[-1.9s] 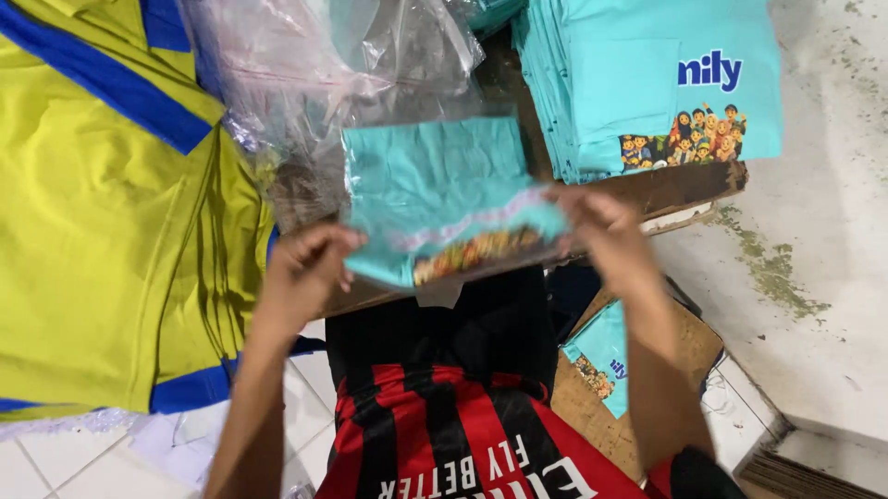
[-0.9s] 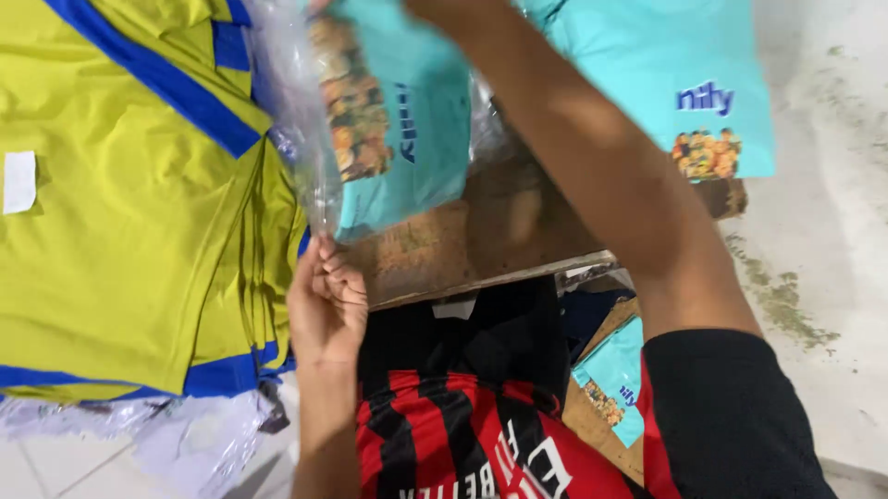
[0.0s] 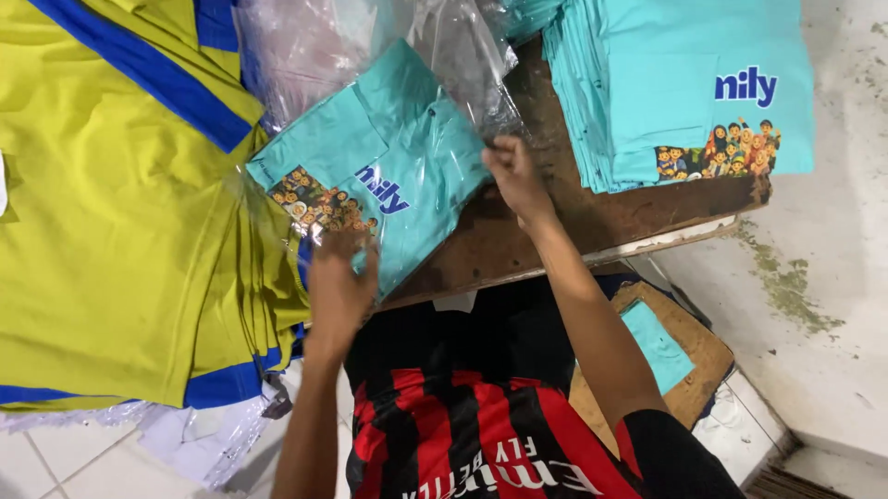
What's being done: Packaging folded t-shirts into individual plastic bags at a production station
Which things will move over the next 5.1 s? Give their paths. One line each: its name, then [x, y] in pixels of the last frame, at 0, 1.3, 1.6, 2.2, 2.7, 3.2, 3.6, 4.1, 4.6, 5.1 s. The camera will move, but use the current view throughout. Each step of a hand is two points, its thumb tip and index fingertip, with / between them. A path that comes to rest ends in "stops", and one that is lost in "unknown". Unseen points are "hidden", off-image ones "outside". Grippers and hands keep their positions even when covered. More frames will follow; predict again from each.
turquoise t-shirt in clear bag: [375, 169] [449, 208] [446, 199] [446, 197] [448, 203] [454, 207] [508, 234] [374, 201] [409, 161] [477, 192]
left hand: [373, 250]/[369, 237] [415, 254]/[389, 216] [424, 267]/[400, 234] [429, 271]/[405, 231] [359, 287]/[345, 266] [372, 280]/[359, 272] [388, 283]/[404, 275] [440, 289]/[462, 283] [309, 203]/[295, 186] [450, 252]/[431, 217]
right hand: [484, 151]/[490, 149] [432, 167]/[454, 127] [353, 175]/[359, 129] [468, 198]/[477, 153] [549, 234]/[562, 213] [543, 250]/[551, 245] [581, 158]/[581, 160] [474, 81]/[474, 89] [476, 205]/[484, 206] [503, 180]/[526, 143]

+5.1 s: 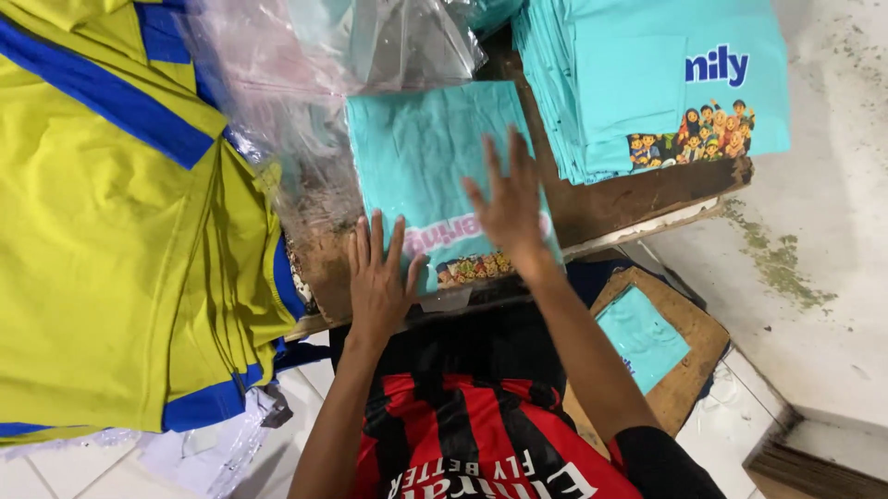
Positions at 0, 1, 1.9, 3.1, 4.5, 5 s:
turquoise t-shirt in clear bag: [447, 187] [445, 186] [446, 203] [447, 209] [451, 226] [448, 216]
left hand: [421, 251]/[398, 216] [403, 134]/[381, 91] [371, 316]/[378, 314] [370, 305]/[381, 317] [373, 305]/[382, 313] [364, 308]/[367, 309]
right hand: [471, 173]/[491, 134] [463, 140]/[467, 102] [561, 281]/[556, 283] [376, 314]/[379, 316] [657, 380]/[663, 382] [557, 268]/[557, 255]

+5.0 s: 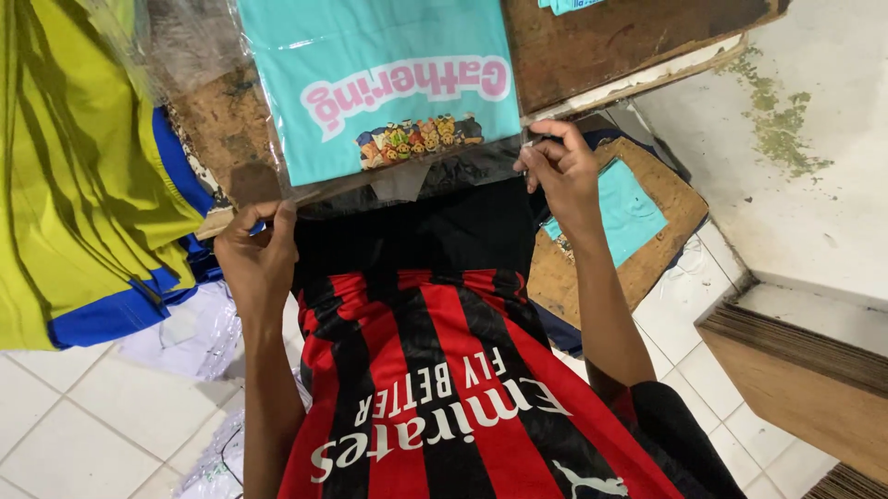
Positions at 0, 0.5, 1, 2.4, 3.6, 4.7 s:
turquoise t-shirt in clear bag: [386, 80] [387, 83] [381, 72] [384, 70] [382, 65] [374, 28]
left hand: [285, 209]/[290, 210] [299, 221]/[294, 188] [292, 194]/[294, 191] [344, 175]/[301, 129] [340, 159]/[304, 110] [416, 161]/[421, 146]
right hand: [526, 150]/[529, 132] [526, 174]/[519, 145] [527, 148]/[517, 147] [518, 131]/[515, 128] [541, 87]/[522, 104] [523, 203]/[515, 196]

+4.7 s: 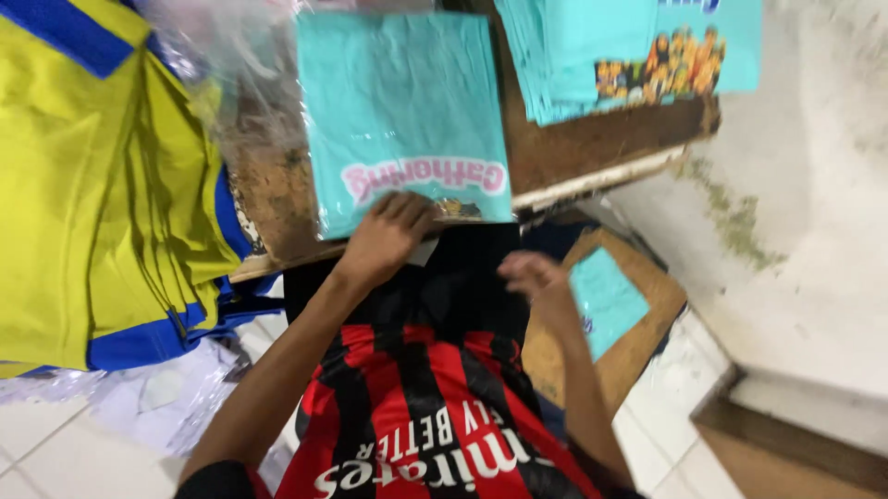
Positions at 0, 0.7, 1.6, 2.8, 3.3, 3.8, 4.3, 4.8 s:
turquoise t-shirt in clear bag: [405, 122] [366, 137] [360, 142] hidden hidden hidden hidden hidden
left hand: [428, 222]/[433, 210] [256, 124]/[218, 75] [393, 221]/[386, 180] unknown
right hand: [517, 262]/[509, 257] [419, 163]/[436, 113] [472, 133]/[490, 112] unknown

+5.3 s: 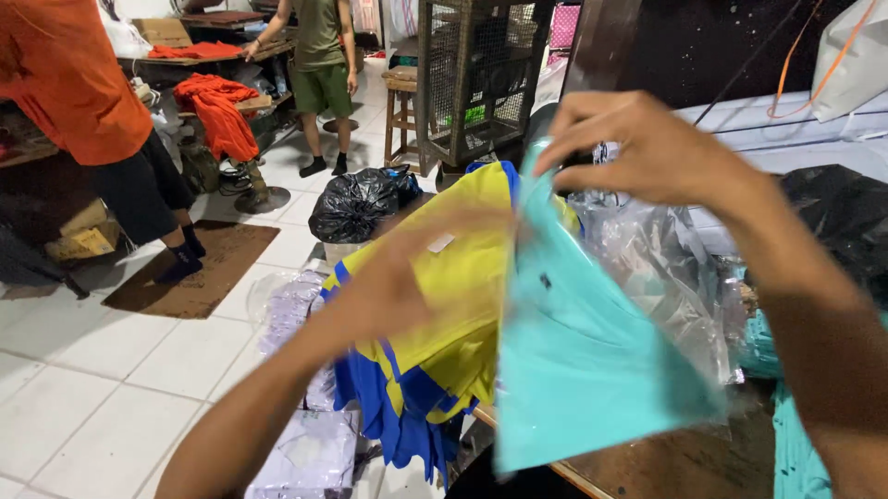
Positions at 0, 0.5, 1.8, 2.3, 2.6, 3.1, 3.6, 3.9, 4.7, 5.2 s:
turquoise t-shirt in clear bag: [583, 340] [422, 367] [430, 393] outside outside outside outside outside stops
left hand: [488, 301]/[509, 220] [441, 292]/[431, 272] [309, 362]/[298, 341] [724, 458]/[733, 428] outside outside [611, 469]/[621, 447] [606, 472]/[614, 450] [605, 497]/outside [544, 390]/[551, 391]
right hand: [551, 192]/[533, 181] [532, 366]/[507, 266] [563, 326]/[547, 300] outside unknown

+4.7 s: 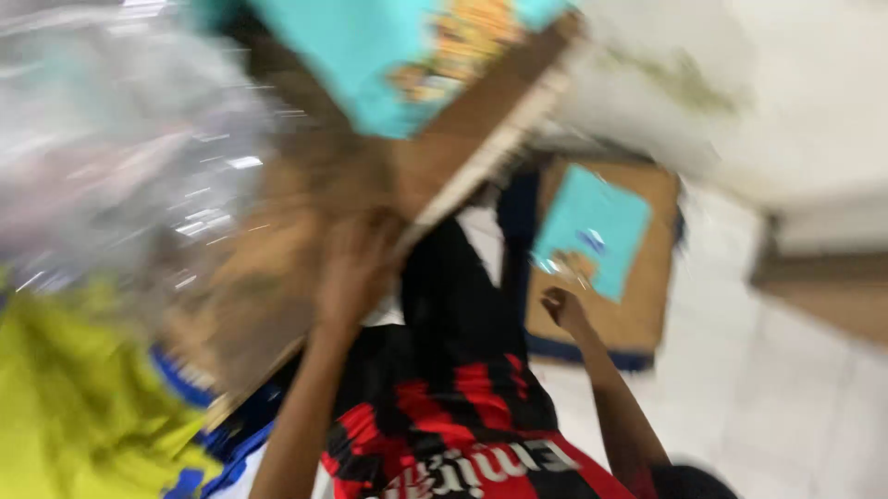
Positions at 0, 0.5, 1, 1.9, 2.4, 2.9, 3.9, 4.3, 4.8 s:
empty clear plastic bag: hidden hidden [144, 83] [96, 57] [109, 39] [130, 94] [187, 241] [174, 243] [176, 214]
left hand: [390, 251]/[410, 228] [235, 322]/[238, 312] [250, 329]/[252, 324] [156, 144]/[166, 150] [163, 154]/[171, 162] [147, 146]/[150, 157] [132, 230]/[139, 234] [163, 261]/[149, 218] [184, 226]/[169, 227]
right hand: [540, 294]/[543, 287] [320, 145]/[309, 137] [184, 81]/[188, 79] [179, 125]/[206, 121] outside unknown

